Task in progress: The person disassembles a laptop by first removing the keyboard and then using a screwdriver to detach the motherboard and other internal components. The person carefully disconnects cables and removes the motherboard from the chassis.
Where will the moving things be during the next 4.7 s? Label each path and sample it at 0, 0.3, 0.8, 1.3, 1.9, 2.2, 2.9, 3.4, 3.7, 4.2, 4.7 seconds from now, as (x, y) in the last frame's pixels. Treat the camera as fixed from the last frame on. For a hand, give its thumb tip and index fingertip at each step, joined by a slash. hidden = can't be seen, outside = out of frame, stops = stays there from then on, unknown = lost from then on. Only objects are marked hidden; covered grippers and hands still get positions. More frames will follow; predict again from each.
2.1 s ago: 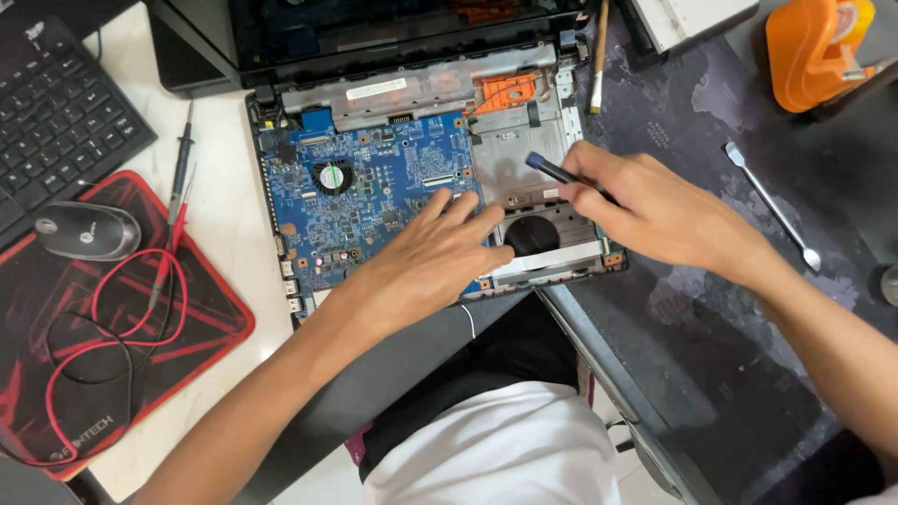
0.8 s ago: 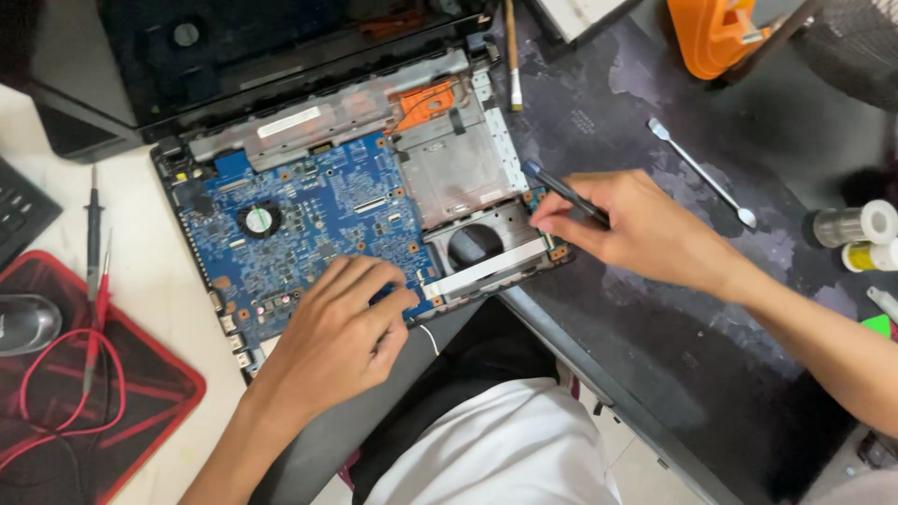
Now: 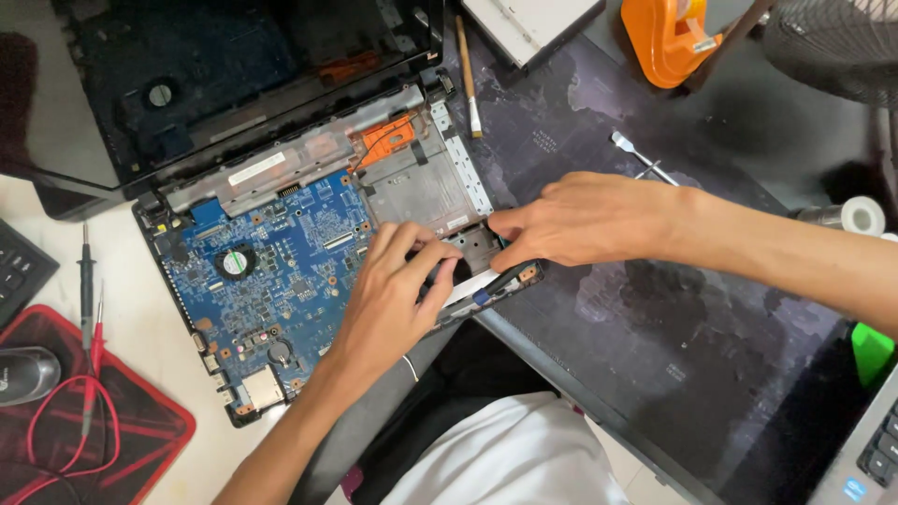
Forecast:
black screwdriver with blue cap: (528, 267) (516, 292) (511, 282) (577, 172) (568, 190) stops
double-ended metal pry tool: (659, 171) (659, 171) (659, 171) (659, 171) (671, 174) (646, 177) (688, 143) (603, 192) (603, 197) (531, 228) (478, 219)
left hand: (446, 266)/(450, 254) (446, 264)/(449, 249) (451, 263)/(454, 249) (460, 263)/(461, 243) (486, 235)/(486, 218) (495, 221)/(494, 207) (483, 218)/(483, 211) (484, 217)/(478, 215) (483, 221)/(482, 216) (481, 217)/(482, 216) (487, 229)/(475, 216)
right hand: (551, 255)/(496, 268) (546, 264)/(516, 268) (538, 264)/(487, 281) (549, 178)/(554, 147) (676, 192)/(677, 161) (655, 198)/(653, 164) (617, 185)/(629, 167) (538, 214)/(551, 207) (537, 216)/(543, 213) (506, 243)/(509, 231) (484, 234)/(484, 215)

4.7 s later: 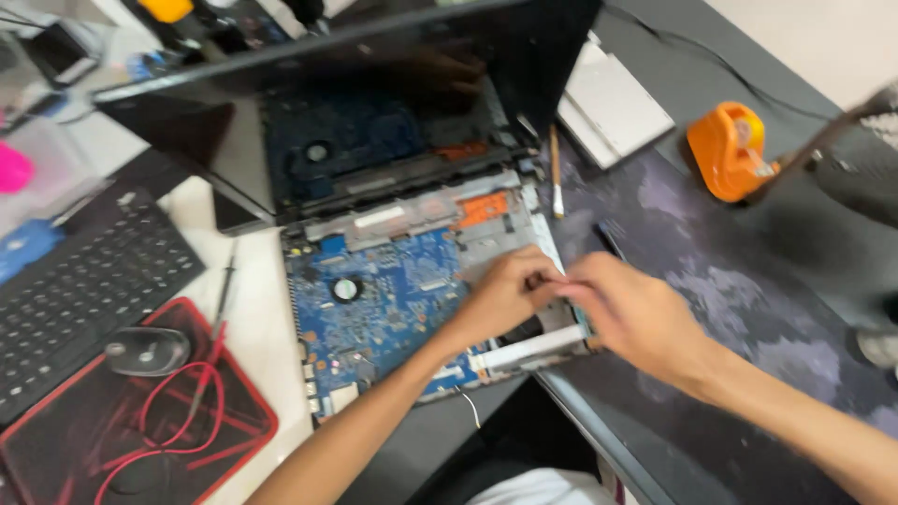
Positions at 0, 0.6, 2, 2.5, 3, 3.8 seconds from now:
double-ended metal pry tool: (568, 283) (608, 250) (628, 259) stops
small blue daughterboard: (580, 320) (576, 322) (577, 310) (581, 280) (615, 231) (592, 240)
left hand: (566, 299)/(555, 288) (565, 291)/(549, 292) (570, 289)/(561, 288) (565, 272)/(568, 288) (544, 282)/(546, 286) (422, 296)/(419, 293)
right hand: (570, 298)/(572, 282) (624, 284)/(634, 254) (584, 309)/(574, 282) (599, 266)/(586, 253) (616, 216)/(608, 204) (496, 322)/(495, 306)

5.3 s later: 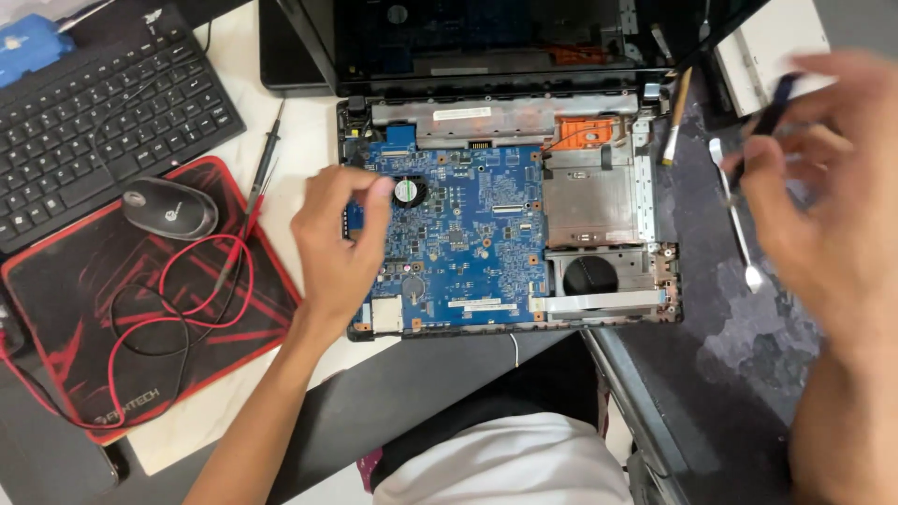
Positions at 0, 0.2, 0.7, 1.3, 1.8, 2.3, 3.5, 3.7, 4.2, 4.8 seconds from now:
black screwdriver with blue cap: (754, 140) (608, 189) (541, 205) (517, 206) (520, 211) (507, 215) (635, 104) (647, 103) (629, 103) (569, 155)
left hand: (383, 181)/(375, 187) (452, 166)/(449, 170) (484, 190)/(498, 189) (505, 236)/(520, 205) (512, 237)/(524, 184) (508, 243)/(514, 193) (469, 249)/(461, 180) (481, 250)/(469, 192) (464, 195)/(448, 183) (514, 207)/(532, 169)
right hand: (755, 149)/(794, 79) (637, 191)/(719, 141) (560, 207)/(617, 162) (526, 221)/(552, 192) (534, 225)/(562, 188) (520, 235)/(533, 199) (701, 71)/(792, 12) (735, 65)/(816, 12) (702, 73)/(781, 21) (619, 123)/(685, 66)

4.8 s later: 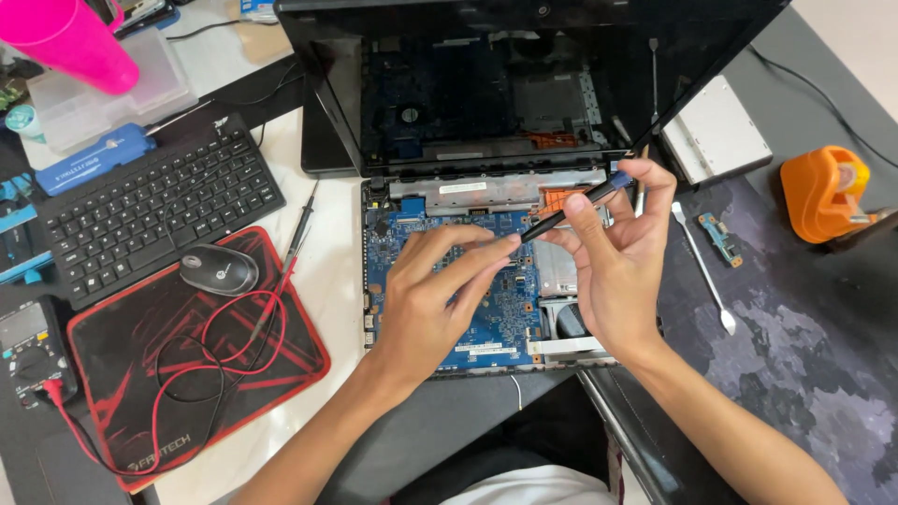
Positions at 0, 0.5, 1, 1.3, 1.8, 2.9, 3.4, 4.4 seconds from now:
black screwdriver with blue cap: (542, 227) (551, 231) (609, 195) (573, 231) (667, 206) (648, 214) (640, 224) (592, 241)
left hand: (501, 268)/(511, 238) (507, 281)/(499, 242) (387, 199)/(384, 194) (363, 202)/(360, 198) (381, 218)/(371, 201) (380, 213)/(370, 200) (368, 217)/(360, 201) (351, 205)/(356, 190)
right hand: (578, 202)/(622, 162) (584, 202)/(637, 162) (584, 202)/(582, 177) (548, 228)/(546, 204) (635, 208)/(631, 186) (624, 213)/(604, 187) (588, 223)/(601, 218) (546, 249)/(552, 224)

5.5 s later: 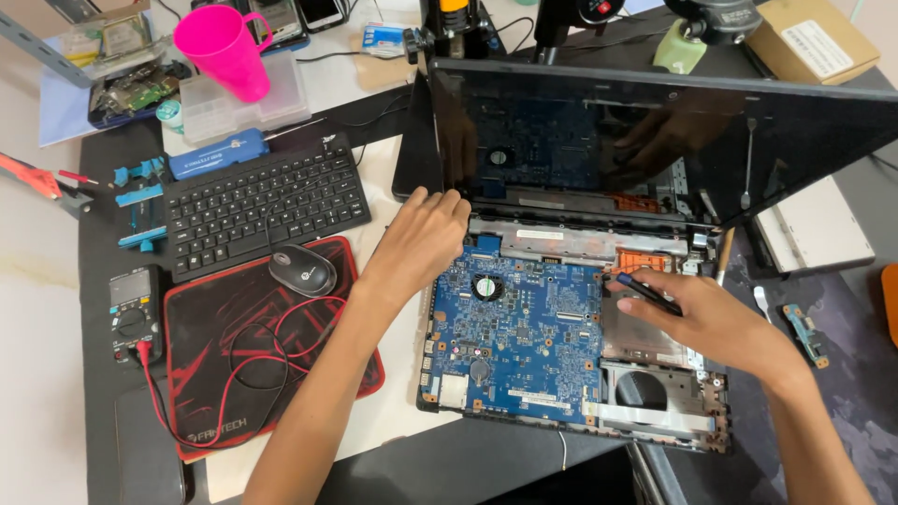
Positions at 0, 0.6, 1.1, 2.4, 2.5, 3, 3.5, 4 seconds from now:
black screwdriver with blue cap: (673, 307) (676, 312) (673, 312) (494, 199) (491, 200) (486, 201) (482, 189) (486, 188)
left hand: (445, 228)/(453, 215) (453, 235)/(459, 225) (426, 243)/(425, 225) (463, 228)/(444, 225) (464, 228)/(445, 226) (468, 229)/(455, 225) (485, 210)/(495, 180) (497, 215)/(488, 180)
right hand: (624, 308)/(636, 277) (621, 309)/(636, 282) (618, 310)/(626, 288) (499, 187)/(524, 159) (496, 187)/(522, 162) (491, 191)/(515, 165) (471, 188)/(497, 169) (485, 179)/(504, 161)

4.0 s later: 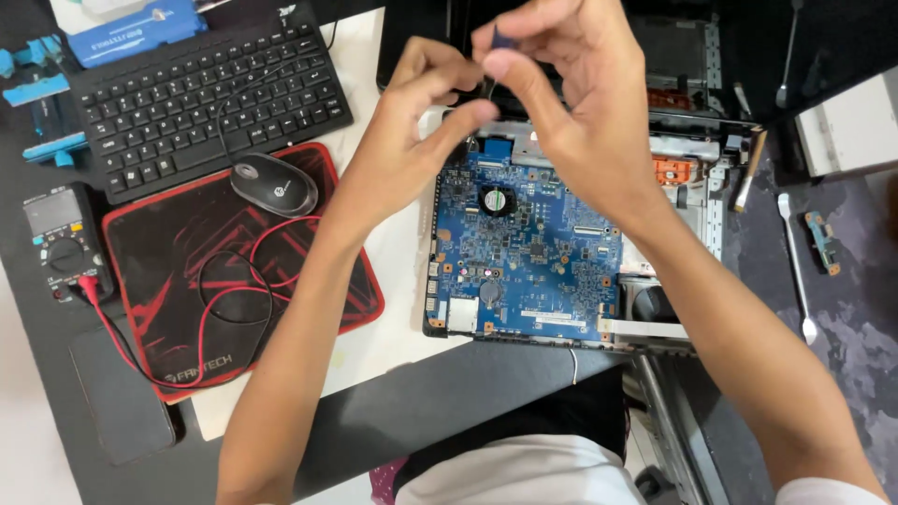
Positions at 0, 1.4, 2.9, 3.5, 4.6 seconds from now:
black screwdriver with blue cap: (490, 81) (474, 100) (656, 103) (660, 139) (679, 242)
left hand: (498, 122)/(488, 70) (491, 139)/(468, 110) (508, 175)/(505, 167) (561, 196)/(552, 182) (467, 164)/(453, 141)
right hand: (489, 67)/(519, 39) (463, 113)/(494, 62) (696, 108)/(820, 60) (686, 129)/(786, 89) (620, 237)/(625, 216)

